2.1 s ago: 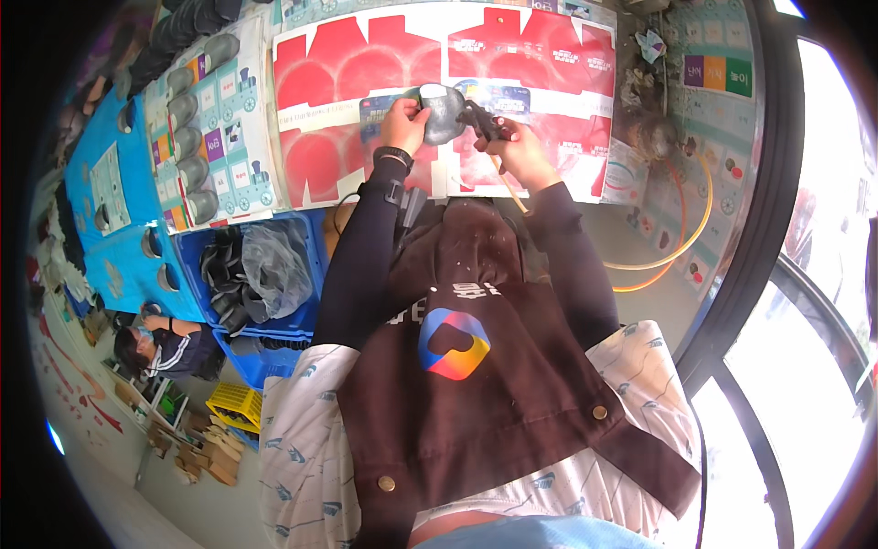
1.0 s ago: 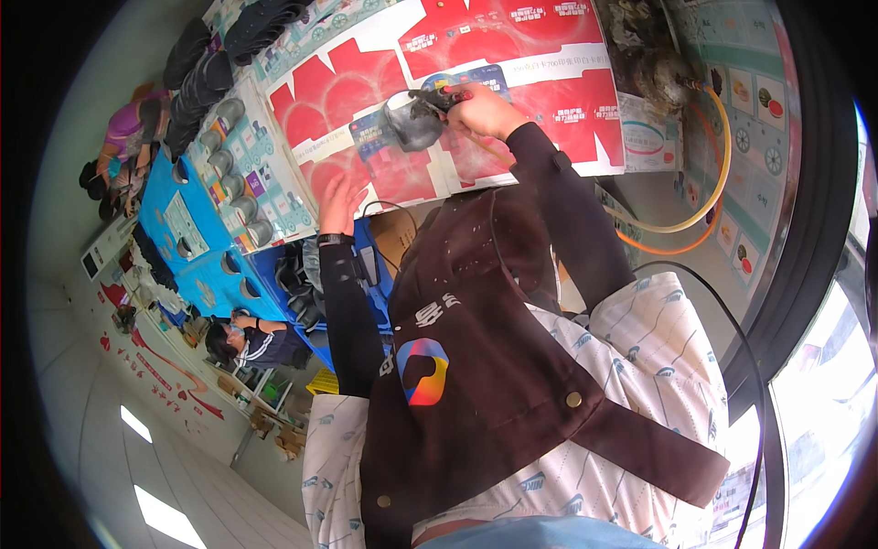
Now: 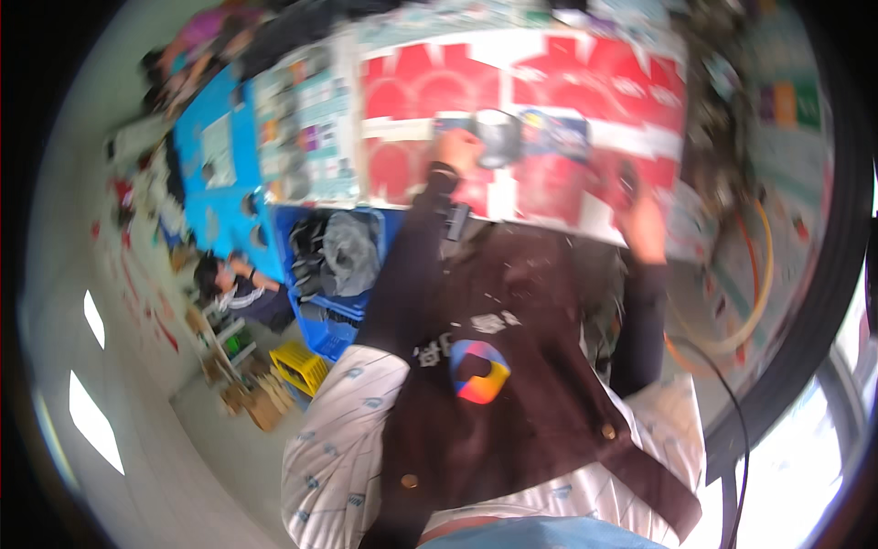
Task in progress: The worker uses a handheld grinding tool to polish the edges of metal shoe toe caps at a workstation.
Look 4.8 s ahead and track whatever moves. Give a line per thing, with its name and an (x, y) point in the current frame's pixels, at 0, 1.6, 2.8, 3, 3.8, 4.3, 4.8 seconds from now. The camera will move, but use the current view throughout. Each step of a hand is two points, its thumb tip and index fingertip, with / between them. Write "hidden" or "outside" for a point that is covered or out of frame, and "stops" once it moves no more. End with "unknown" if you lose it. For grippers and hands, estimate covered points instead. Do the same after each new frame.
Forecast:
black spray gun tool with hoses: (628, 181) hidden (657, 226) (657, 226) (657, 226) (659, 200) (641, 207)
gray toe cap with white strip: (495, 137) (317, 88) stops
black toe cap with white strip: hidden outside (519, 201) (552, 204) (438, 222) (390, 276) (420, 211)
left hand: (481, 146)/(475, 146) (331, 107)/(333, 101) (496, 179)/(478, 149) (523, 186)/(508, 160) (436, 207)/(430, 198) (386, 261)/(385, 261) (426, 209)/(428, 213)
right hand: (620, 196)/(630, 169) (577, 93)/(579, 81) (509, 191)/(518, 156) (541, 190)/(543, 168) (578, 219)/(597, 202) (653, 222)/(669, 200) (643, 216)/(640, 200)

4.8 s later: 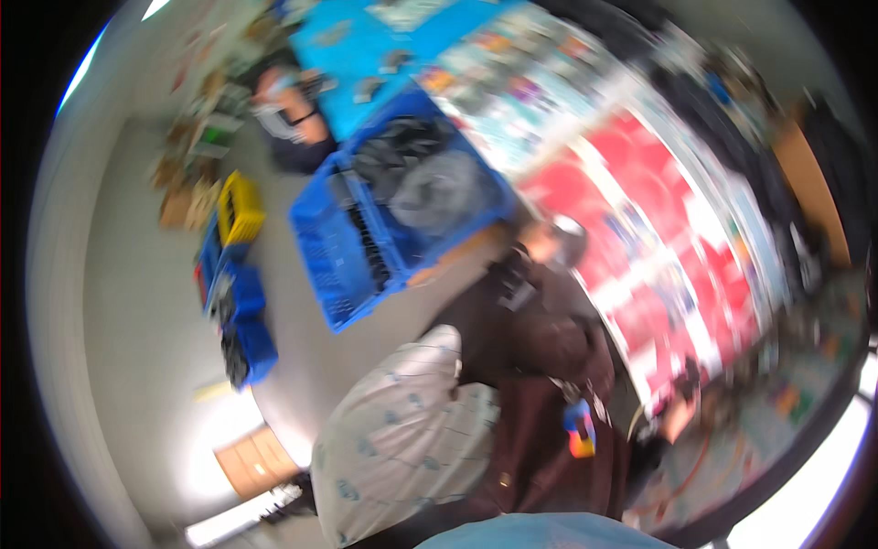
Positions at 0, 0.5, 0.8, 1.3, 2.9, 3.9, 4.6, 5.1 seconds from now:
black spray gun tool with hoses: (685, 383) (644, 255) (620, 230) (609, 227) (605, 192) (608, 200) (615, 212) (620, 211)
black toe cap with white strip: (565, 242) (563, 204) (584, 204) (574, 195) (581, 194) stops
left hand: (556, 241)/(549, 243) (559, 204)/(555, 198) (580, 207)/(574, 199) (514, 149)/(504, 120) (572, 205)/(567, 198) (571, 201)/(564, 195) (578, 202)/(568, 197) (576, 206)/(562, 191)
right hand: (675, 388)/(681, 378) (648, 277)/(643, 261) (624, 253)/(621, 236) (604, 246)/(610, 235) (604, 211)/(609, 212) (605, 214)/(605, 216) (613, 227)/(618, 222) (614, 232)/(611, 228)

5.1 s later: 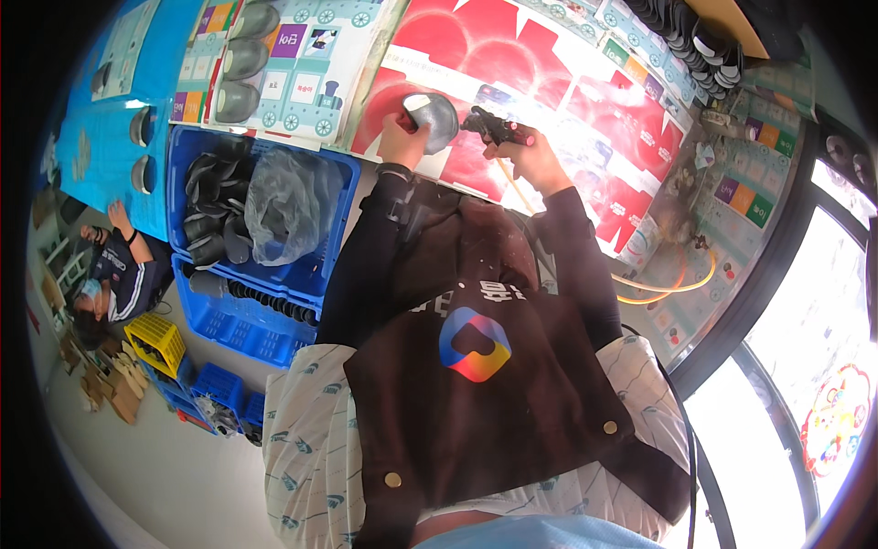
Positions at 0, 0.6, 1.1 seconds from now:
black spray gun tool with hoses: (495, 129) (453, 132) (449, 133)
left hand: (428, 125)/(401, 117) (387, 124)/(381, 123) (351, 141)/(350, 141)
right hand: (499, 149)/(490, 141) (456, 145)/(456, 140) (449, 138)/(449, 131)

